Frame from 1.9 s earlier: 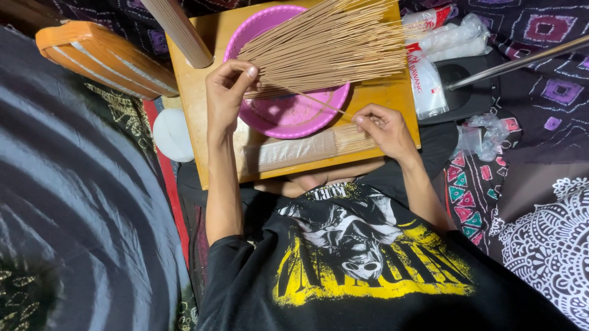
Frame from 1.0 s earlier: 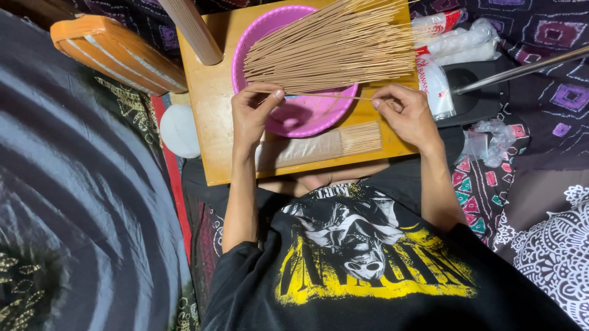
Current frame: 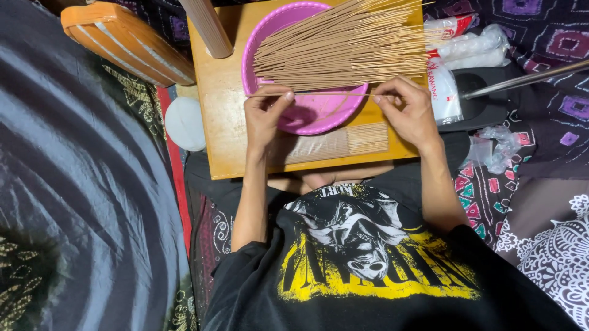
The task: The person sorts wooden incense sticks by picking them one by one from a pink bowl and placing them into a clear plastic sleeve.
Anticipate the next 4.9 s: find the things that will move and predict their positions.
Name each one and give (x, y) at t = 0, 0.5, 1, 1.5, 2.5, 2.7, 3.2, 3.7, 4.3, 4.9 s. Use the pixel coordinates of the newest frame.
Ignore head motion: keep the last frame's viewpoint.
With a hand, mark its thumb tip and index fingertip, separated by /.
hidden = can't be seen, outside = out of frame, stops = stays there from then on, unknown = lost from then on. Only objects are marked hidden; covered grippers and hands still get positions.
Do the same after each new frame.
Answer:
thin wooden incense stick: (322, 95) (310, 99) (287, 113) (328, 94) (310, 101) (330, 94) (322, 91) (333, 98) (320, 70) (325, 100)
left hand: (296, 96)/(293, 90) (309, 104)/(305, 97) (338, 114)/(335, 105) (273, 99)/(269, 95) (319, 102)/(316, 96) (285, 99)/(282, 95) (333, 112)/(320, 92) (305, 102)/(301, 99) (333, 112)/(325, 87) (279, 61)/(279, 62)
right hand: (376, 99)/(374, 96) (367, 102)/(364, 99) (347, 112)/(342, 110) (380, 94)/(377, 93) (368, 98)/(363, 98) (388, 93)/(384, 94) (380, 96)/(376, 93) (391, 93)/(386, 92) (367, 113)/(365, 107) (372, 138)/(368, 130)

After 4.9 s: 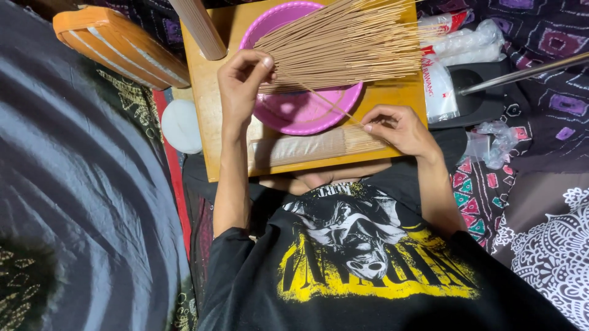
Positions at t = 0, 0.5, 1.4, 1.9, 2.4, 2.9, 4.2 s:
thin wooden incense stick: (318, 97) (319, 97) (306, 102) (302, 102) (295, 107) (297, 109) (299, 127)
left hand: (270, 59)/(269, 60) (246, 74)/(255, 72) (305, 101)/(302, 96) (292, 103)/(288, 99) (307, 106)/(304, 100) (317, 110)/(313, 103) (339, 124)/(336, 116)
right hand: (367, 134)/(363, 126) (365, 115)/(362, 109) (361, 101)/(356, 99) (367, 99)/(362, 96) (359, 105)/(353, 104) (350, 110)/(342, 108) (353, 120)/(345, 120)

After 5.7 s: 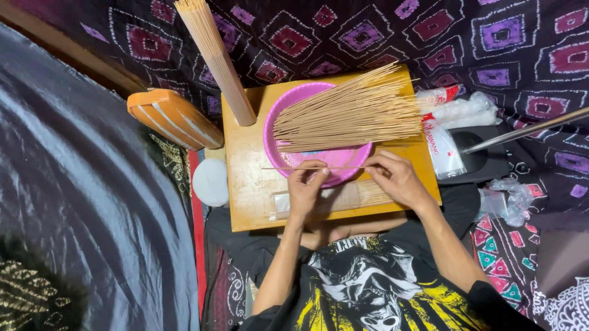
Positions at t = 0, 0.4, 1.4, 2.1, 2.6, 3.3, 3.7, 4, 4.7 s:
thin wooden incense stick: (322, 168) (336, 167) (378, 167) (449, 178) (445, 179) (410, 174) (400, 168) (390, 169) (393, 178)
left hand: (329, 171)/(325, 164) (311, 167)/(309, 162) (321, 170)/(320, 164) (361, 194)/(357, 179) (360, 195)/(356, 180) (331, 198)/(329, 181) (329, 196)/(327, 179) (335, 196)/(332, 179) (334, 205)/(331, 188)
right hand: (368, 170)/(363, 168) (377, 168)/(372, 167) (426, 171)/(422, 166) (503, 190)/(498, 185) (495, 188)/(492, 183) (456, 178)/(450, 175) (441, 170)/(439, 165) (429, 169)/(426, 164) (431, 177)/(429, 171)

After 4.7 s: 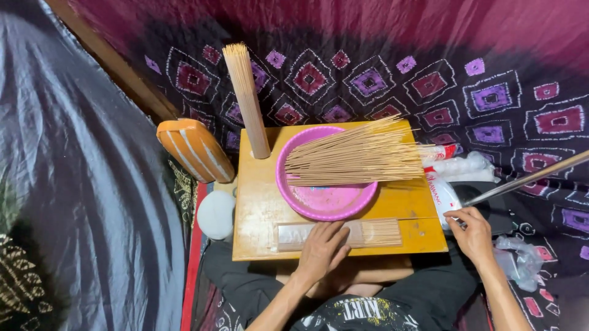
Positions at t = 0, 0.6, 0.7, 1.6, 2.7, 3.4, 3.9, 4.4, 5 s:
thin wooden incense stick: (410, 219) (399, 211) (394, 210) (372, 214) hidden hidden hidden hidden hidden
clear plastic sleeve of incense sticks: (338, 234) (338, 234) (338, 234) (338, 234) (338, 234) (346, 222) (342, 224) (343, 222) (346, 218)
left hand: (350, 245)/(347, 227) (354, 242)/(354, 226) (354, 242)/(354, 225) (358, 244)/(356, 225) (353, 243)/(354, 220) (334, 247)/(319, 211) (335, 247)/(318, 212) (338, 246)/(321, 211) (338, 243)/(319, 208)
right hand: (450, 222)/(447, 216) (437, 210)/(433, 207) (434, 210)/(431, 206) (418, 220)/(420, 211) (349, 232)/(348, 239) (357, 225)/(363, 236) (361, 216)/(364, 221) (365, 213)/(366, 217) (371, 205)/(371, 208)

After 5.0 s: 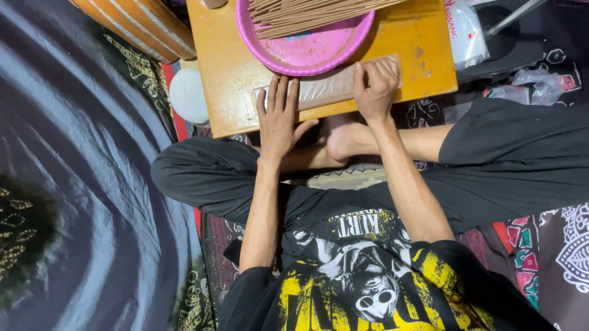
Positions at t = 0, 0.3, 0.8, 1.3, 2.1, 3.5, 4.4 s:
thin wooden incense stick: hidden hidden hidden (341, 19) (348, 12) outside (305, 18)
clear plastic sleeve of incense sticks: (327, 88) (327, 84) (319, 79) stops
left hand: (319, 121)/(293, 79) (319, 119)/(297, 79) (300, 89)/(292, 67) (326, 51)/(328, 33) (323, 45)/(328, 32) (318, 17)/(313, 14) outside
right hand: (358, 67)/(358, 71) (361, 56)/(360, 67) (380, 7)/(381, 5) (388, 0)/(382, 4) outside (339, 43)/(337, 42) (344, 73)/(341, 67)

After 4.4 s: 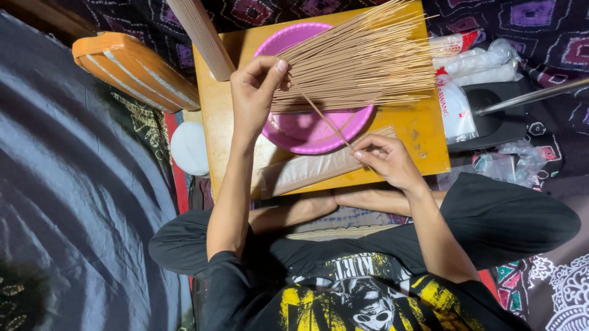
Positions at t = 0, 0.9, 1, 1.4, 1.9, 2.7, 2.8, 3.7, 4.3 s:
thin wooden incense stick: (324, 118) (306, 106) (312, 97) (350, 67) (361, 77) (370, 83) (383, 90) (383, 101) (382, 103)
left hand: (285, 65)/(288, 68) (225, 53)/(243, 66) (255, 70)/(236, 65) (335, 140)/(338, 139) (328, 145)/(333, 142) (323, 140)/(323, 138) (328, 139)/(329, 137) (312, 143)/(311, 139) (307, 136)/(307, 129)
right hand: (358, 158)/(354, 152) (350, 152)/(350, 149) (349, 143)/(349, 138) (332, 123)/(331, 118) (374, 50)/(372, 46) (349, 109)/(344, 94) (336, 128)/(334, 123) (414, 87)/(415, 76) (428, 89)/(431, 79)

